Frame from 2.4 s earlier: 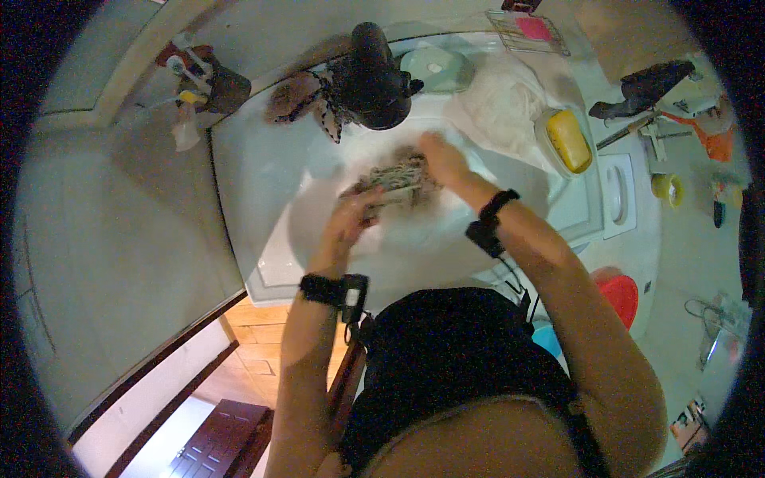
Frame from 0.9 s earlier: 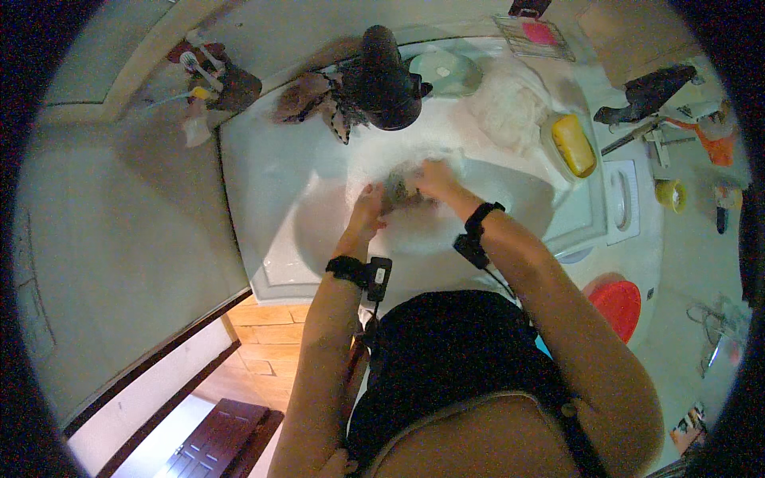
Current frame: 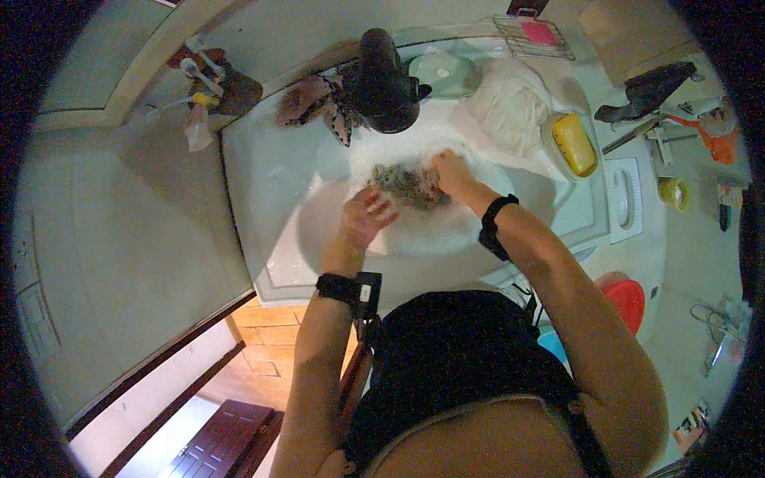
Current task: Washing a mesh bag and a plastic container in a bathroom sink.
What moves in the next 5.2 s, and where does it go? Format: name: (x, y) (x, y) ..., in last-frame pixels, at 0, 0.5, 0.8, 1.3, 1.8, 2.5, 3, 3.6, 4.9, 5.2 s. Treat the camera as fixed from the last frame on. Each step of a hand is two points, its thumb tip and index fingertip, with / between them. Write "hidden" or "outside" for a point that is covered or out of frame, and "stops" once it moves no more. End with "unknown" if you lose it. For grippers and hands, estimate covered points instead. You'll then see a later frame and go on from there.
grey-green mesh bag: (409, 186) (392, 207) (390, 190) (389, 186) (392, 178) (413, 164) (414, 178) (317, 220) (355, 205) (343, 196)
left hand: (362, 185)/(373, 181) (372, 165)/(392, 165) (379, 170)/(406, 170) (368, 166)/(413, 169) (370, 154)/(410, 159) (427, 189)/(409, 174) (401, 201)/(413, 178) (309, 254)/(317, 220) (353, 228)/(371, 199) (337, 219)/(346, 202)
right hand: (435, 173)/(430, 166) (409, 196)/(394, 188) (415, 145)/(404, 146) (415, 158)/(407, 179) (424, 156)/(406, 160) (401, 153)/(405, 146) (442, 131)/(425, 138) (395, 231)/(393, 218) (476, 227)/(483, 214) (562, 255)/(564, 253)

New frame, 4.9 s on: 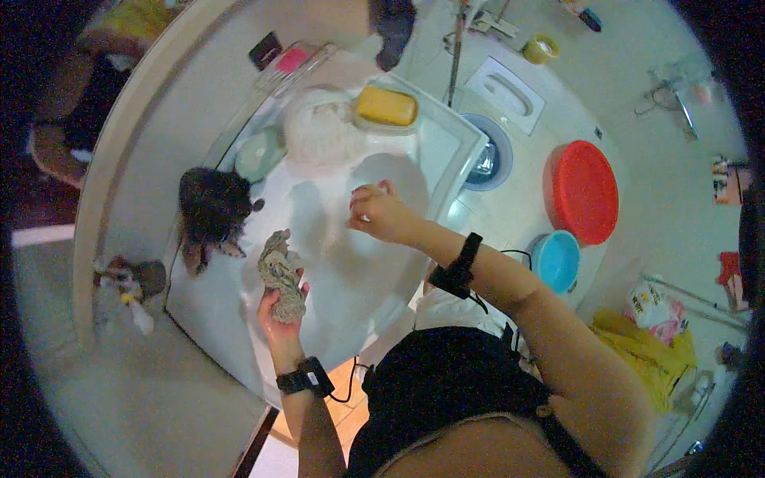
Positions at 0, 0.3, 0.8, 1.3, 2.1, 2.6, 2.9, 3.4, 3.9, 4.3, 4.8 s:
grey-green mesh bag: (281, 275) (266, 275) (319, 292) (308, 329) (314, 294) (325, 225) (325, 225) (331, 216) (302, 219) (319, 243) (306, 219)
clear plastic container: (483, 159) (483, 159) (454, 168) (455, 161) (524, 112) (342, 164) (236, 301) (250, 305) (265, 262) (278, 251) (274, 247)
left hand: (275, 289)/(277, 260) (263, 292)/(265, 277) (313, 288)/(314, 291) (295, 321)/(302, 321) (311, 274)/(315, 264) (366, 267)/(308, 238) (320, 300)/(286, 295) (272, 337)/(268, 333) (296, 278)/(299, 277) (305, 276)/(310, 268) (296, 270)/(306, 262)
right hand: (364, 215)/(361, 201) (476, 173)/(477, 170) (468, 178)/(473, 177) (464, 170)/(469, 171) (577, 138)/(573, 132) (426, 244)/(413, 225) (295, 334)/(288, 326) (339, 231)/(324, 232) (309, 227)/(292, 219) (336, 259)/(318, 259) (308, 220)/(299, 209)

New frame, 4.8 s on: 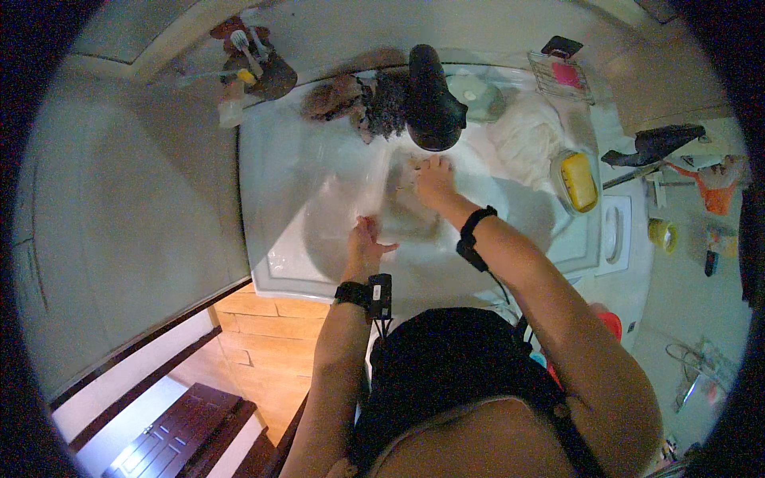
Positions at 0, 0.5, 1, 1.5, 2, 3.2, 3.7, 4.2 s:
grey-green mesh bag: (416, 191) (404, 231) (438, 216) stops
clear plastic container: (373, 189) (357, 218) (341, 225) (348, 195) (342, 197) (361, 202) (373, 188) (372, 178)
black faucet handle: (463, 115) (463, 115) (439, 120) (444, 134) (449, 115) stops
left hand: (365, 216)/(377, 216) (355, 246)/(356, 225) (331, 254)/(326, 232) (341, 236)/(341, 216) (351, 249)/(351, 217) (358, 230)/(366, 209) (393, 211)/(393, 193) (395, 201)/(397, 189)
right hand: (412, 188)/(413, 173) (416, 210)/(410, 198) (431, 121)/(433, 113) (431, 132)/(436, 120) (421, 170)/(419, 158) (416, 172)/(409, 157) (378, 166)/(401, 150) (391, 143)/(384, 148)

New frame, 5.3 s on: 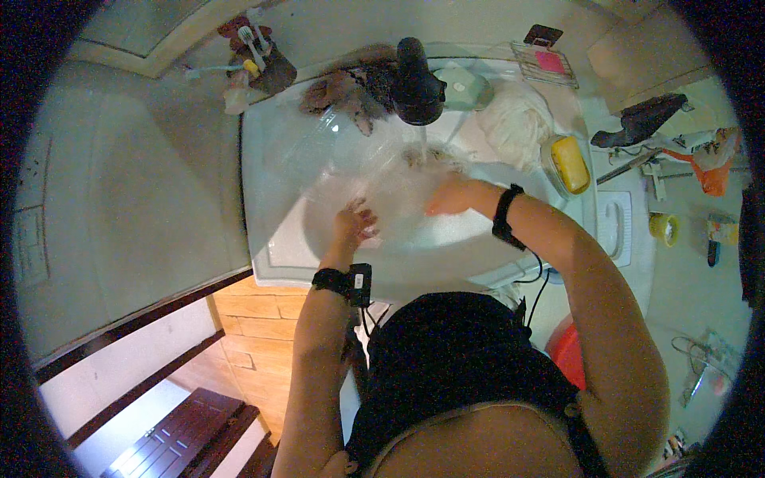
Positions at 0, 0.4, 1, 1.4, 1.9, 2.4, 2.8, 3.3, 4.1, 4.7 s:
clear plastic container: (365, 173) (372, 177) (392, 179) (386, 178) (396, 195) (443, 197) (437, 174) (446, 184) (455, 236) (350, 201)
left hand: (362, 202)/(366, 194) (359, 201)/(364, 197) (382, 200)/(380, 205) (368, 204)/(376, 204) (329, 203)/(362, 228) (425, 180)/(428, 180) (409, 158)/(405, 163) (409, 166)/(412, 169) (378, 224)/(410, 228) (347, 238)/(341, 215)
right hand: (441, 209)/(423, 197) (436, 195)/(426, 186) (455, 199)/(453, 199) (450, 180)/(451, 177) (436, 154)/(449, 169) (440, 155)/(452, 151) (452, 129)/(462, 129) (470, 142)/(481, 146) (515, 217)/(515, 211) (459, 175)/(453, 169)

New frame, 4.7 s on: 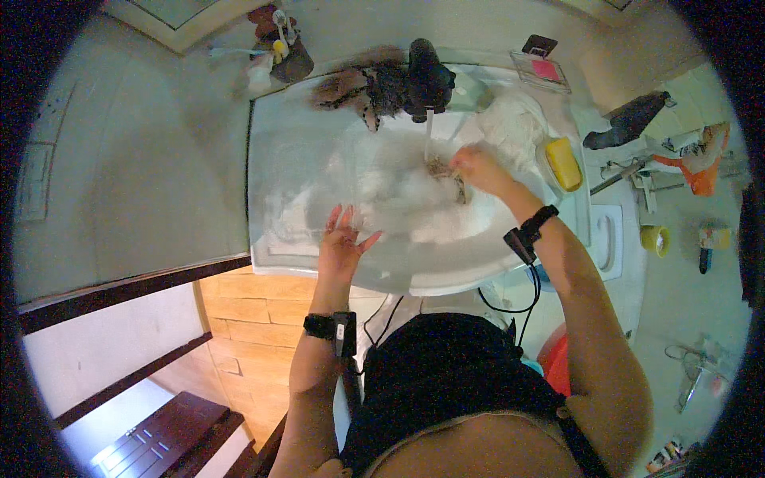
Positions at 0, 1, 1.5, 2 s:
grey-green mesh bag: (447, 177) (408, 186) (402, 207) (413, 193)
clear plastic container: (353, 191) (367, 164) (366, 173) (374, 173)
left hand: (348, 226)/(342, 205) (347, 198)/(350, 192) (377, 194)/(387, 194) (378, 217)/(381, 212)
right hand: (458, 173)/(451, 168) (417, 193)/(412, 188) (382, 212)/(368, 198) (420, 198)/(414, 194)

